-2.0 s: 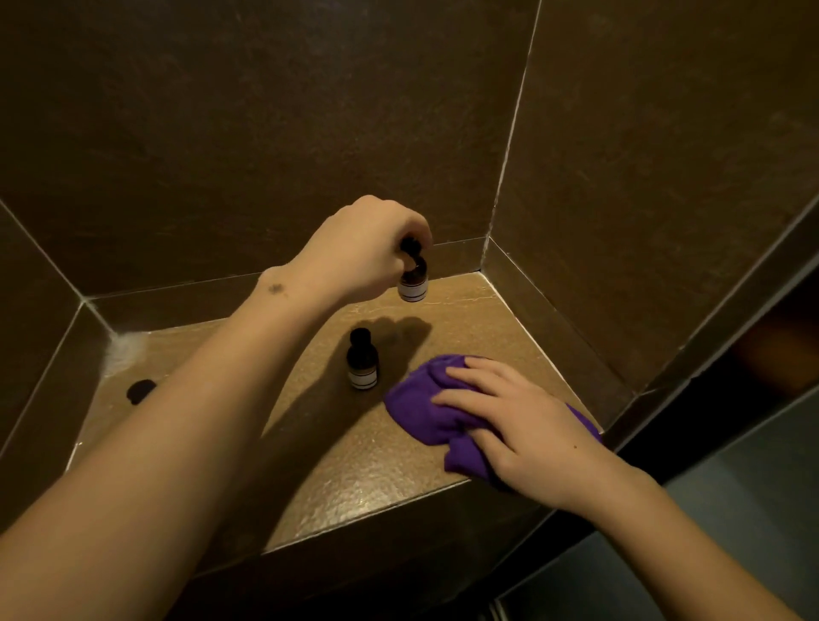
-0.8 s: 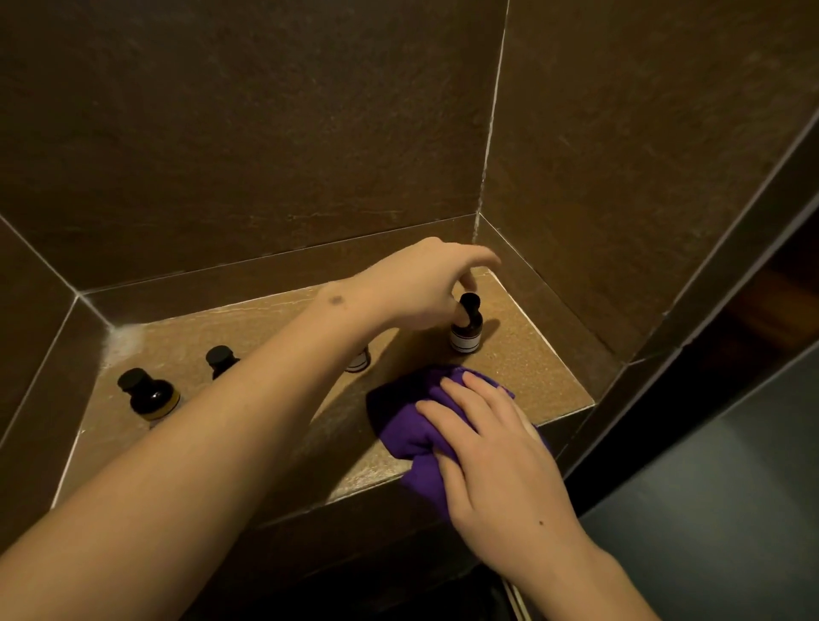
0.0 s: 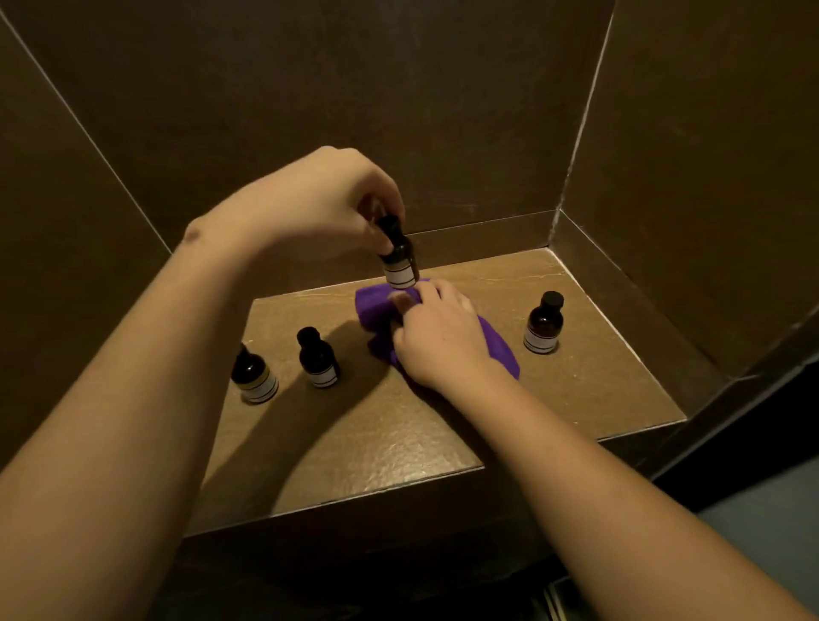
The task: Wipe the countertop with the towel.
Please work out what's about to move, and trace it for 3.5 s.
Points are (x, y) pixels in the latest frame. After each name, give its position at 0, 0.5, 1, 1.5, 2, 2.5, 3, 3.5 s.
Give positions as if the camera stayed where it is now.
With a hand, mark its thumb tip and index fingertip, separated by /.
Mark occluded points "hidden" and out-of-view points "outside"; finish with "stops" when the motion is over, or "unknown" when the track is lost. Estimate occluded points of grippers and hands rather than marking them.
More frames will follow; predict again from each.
purple towel: (416, 327) (414, 444) (405, 446) (362, 424) (374, 443) (302, 484) (297, 495) (377, 449)
small dark bottle with white label: (398, 256) (413, 312) (424, 331) stops
small dark bottle with white label: (317, 359) (317, 359) (317, 359) (292, 314) (274, 343) (287, 368) (291, 360) (305, 338)
left hand: (388, 238)/(407, 213) (409, 293)/(426, 275) (343, 349)/(364, 293) (292, 299)/(316, 265) (274, 295)/(291, 255) (292, 342)/(318, 307) (295, 327)/(314, 290) (303, 313)/(329, 277)
right hand: (400, 319)/(406, 305) (409, 482)/(400, 437) (407, 490)/(401, 443) (348, 442)/(350, 405) (385, 421)/(365, 402) (311, 519)/(285, 466) (312, 546)/(293, 484) (388, 486)/(385, 444)

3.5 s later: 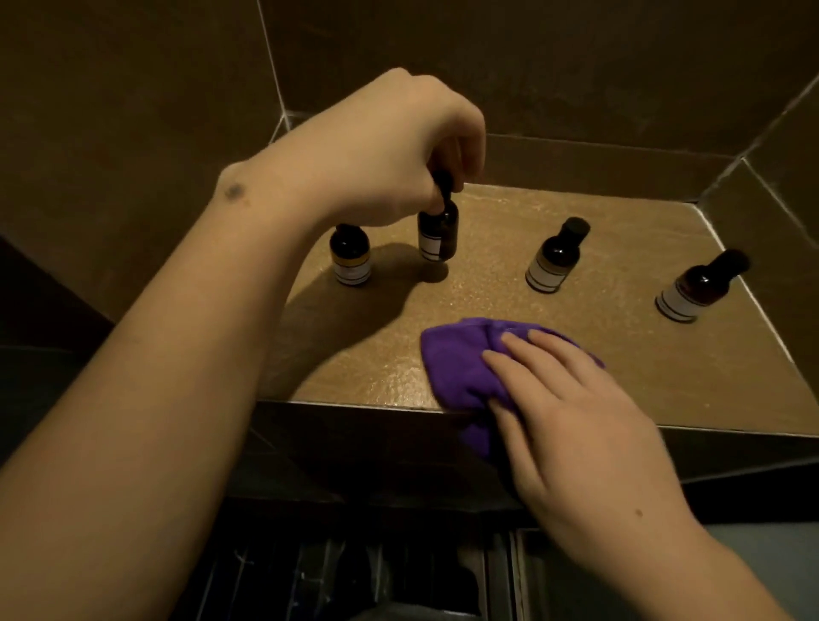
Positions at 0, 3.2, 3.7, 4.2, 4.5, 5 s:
purple towel: (484, 371) (308, 231) (274, 323) (289, 300) (284, 360) (293, 302)
small dark bottle with white label: (438, 224) (463, 251) stops
small dark bottle with yellow-striped label: (351, 253) hidden hidden (269, 81) (279, 87) (297, 119)
right hand: (496, 413)/(487, 369) (281, 196)/(291, 187) (265, 312)/(249, 261) (266, 273)/(273, 253) (262, 314)/(256, 262) (273, 269)/(269, 250)

